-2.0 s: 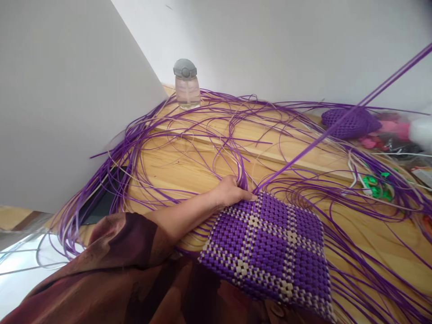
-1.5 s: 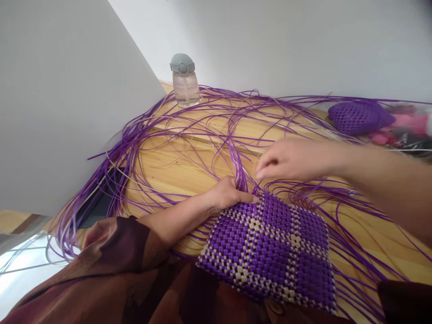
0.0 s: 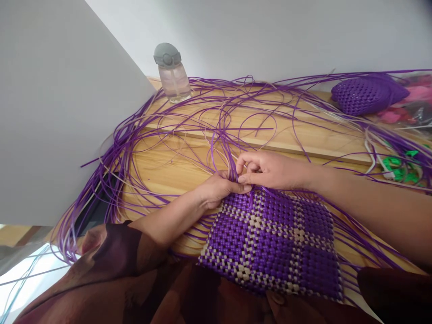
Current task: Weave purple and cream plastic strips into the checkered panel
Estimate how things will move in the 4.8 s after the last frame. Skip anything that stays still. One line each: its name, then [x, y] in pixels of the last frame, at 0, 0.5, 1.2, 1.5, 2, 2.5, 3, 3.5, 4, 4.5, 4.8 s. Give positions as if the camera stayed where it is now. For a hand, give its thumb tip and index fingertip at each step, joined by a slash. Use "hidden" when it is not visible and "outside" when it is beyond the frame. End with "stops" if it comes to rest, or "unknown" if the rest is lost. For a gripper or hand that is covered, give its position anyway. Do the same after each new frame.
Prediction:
purple plastic weaving strip: [251, 187] [252, 192] [251, 192] [251, 192] [254, 188] [253, 193] [252, 199] [262, 211] [259, 214] [254, 213] [261, 215]
left hand: [255, 191]/[250, 185] [251, 195]/[248, 190] [253, 195]/[243, 191] [252, 195]/[243, 193] [257, 196]/[247, 192] [254, 195]/[243, 191] [252, 196]/[242, 191] [253, 195]/[242, 192] [254, 193]/[245, 192] [256, 196]/[249, 195] [257, 196]/[249, 194]
right hand: [243, 182]/[241, 179] [258, 189]/[252, 189] [255, 191]/[251, 191] [255, 192]/[254, 196] [257, 190]/[254, 194] unknown

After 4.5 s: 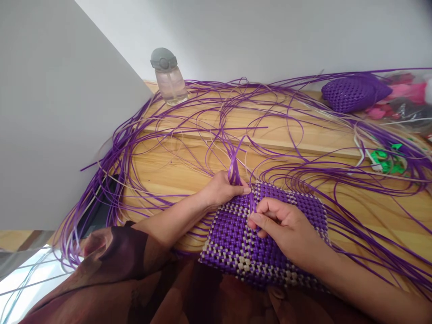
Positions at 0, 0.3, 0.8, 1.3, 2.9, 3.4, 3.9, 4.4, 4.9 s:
purple plastic weaving strip: [253, 207] [260, 208] [263, 151] [258, 151] [249, 156] [220, 157] [226, 137] [241, 151] [234, 163]
right hand: [249, 213]/[255, 222] [256, 192]/[258, 203] [264, 130]/[268, 136] [263, 116]/[263, 123] [245, 161]/[253, 168] [213, 168]/[220, 175] [226, 149]/[231, 163] [248, 183]/[245, 183] [247, 180]/[235, 175]

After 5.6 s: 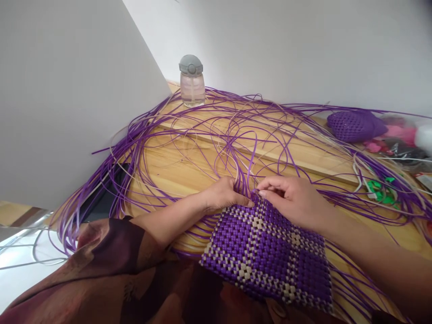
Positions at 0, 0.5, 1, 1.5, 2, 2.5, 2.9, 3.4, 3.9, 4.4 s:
purple plastic weaving strip: [251, 167] [247, 163] [253, 164] [257, 195] [256, 194] [256, 193] [255, 192] [275, 224] [299, 166] [255, 189]
left hand: [255, 208]/[253, 202] [260, 207]/[257, 200] [262, 206]/[252, 199] [261, 205]/[251, 200] [262, 207]/[253, 195] [260, 202]/[250, 197] [262, 197]/[252, 196] stops
right hand: [261, 191]/[256, 195] [252, 190]/[249, 191] [261, 182]/[246, 185] [256, 190]/[251, 196] [267, 190]/[267, 199] [263, 194]/[260, 199] [262, 193]/[264, 201] [264, 223]/[268, 224] [292, 229]/[279, 234] [261, 190]/[264, 198]

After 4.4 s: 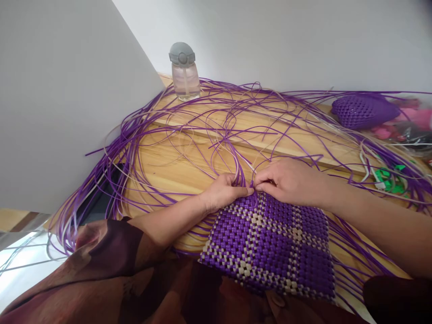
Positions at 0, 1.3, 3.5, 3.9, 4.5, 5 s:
purple plastic weaving strip: [254, 184] [255, 182] hidden [215, 157] [213, 159] [215, 172]
bunch of purple and cream strips: [239, 172] [238, 173] [237, 174] [231, 159] [231, 154] [234, 171]
left hand: [258, 192]/[251, 193] [261, 196]/[250, 194] [260, 194]/[250, 194] [256, 195]/[251, 190] [253, 188]/[251, 182] [251, 190]/[250, 186]

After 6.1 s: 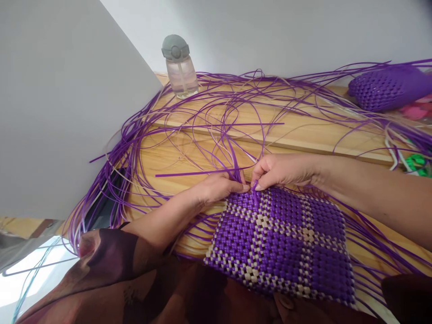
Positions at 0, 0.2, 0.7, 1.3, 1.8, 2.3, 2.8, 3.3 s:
purple plastic weaving strip: [206, 173] [214, 180] [215, 187] [253, 198] [256, 205] [257, 207] [259, 203] [256, 202]
right hand: [260, 191]/[256, 192] [260, 191]/[259, 191] [261, 189]/[258, 190] [255, 203]/[255, 201] [265, 219]/[265, 224] [260, 216]/[262, 223] [261, 199]/[265, 213] [250, 180]/[258, 187]

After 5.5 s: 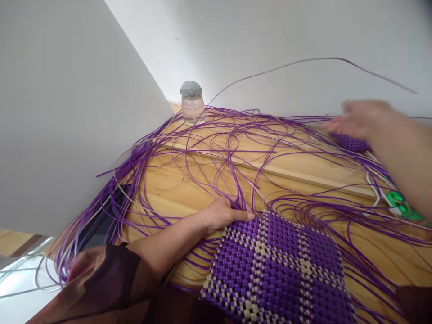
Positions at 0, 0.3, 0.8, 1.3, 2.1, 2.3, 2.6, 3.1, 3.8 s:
purple plastic weaving strip: [297, 62] [253, 189] [258, 191] [259, 193] [253, 193] stops
left hand: [259, 217]/[254, 216] [256, 211]/[256, 211] [257, 214]/[255, 214] [258, 212]/[256, 212] [254, 217]/[251, 217] [251, 216]/[250, 218] [250, 215]/[250, 217] [247, 225]/[248, 218] [255, 221]/[250, 217]
right hand: [321, 115]/[311, 125] [255, 197]/[259, 208] [250, 195]/[256, 198] [256, 201]/[256, 200] [258, 203]/[256, 203] [253, 213]/[249, 216] [252, 217]/[254, 219] [258, 206]/[248, 207] [257, 205]/[254, 208]

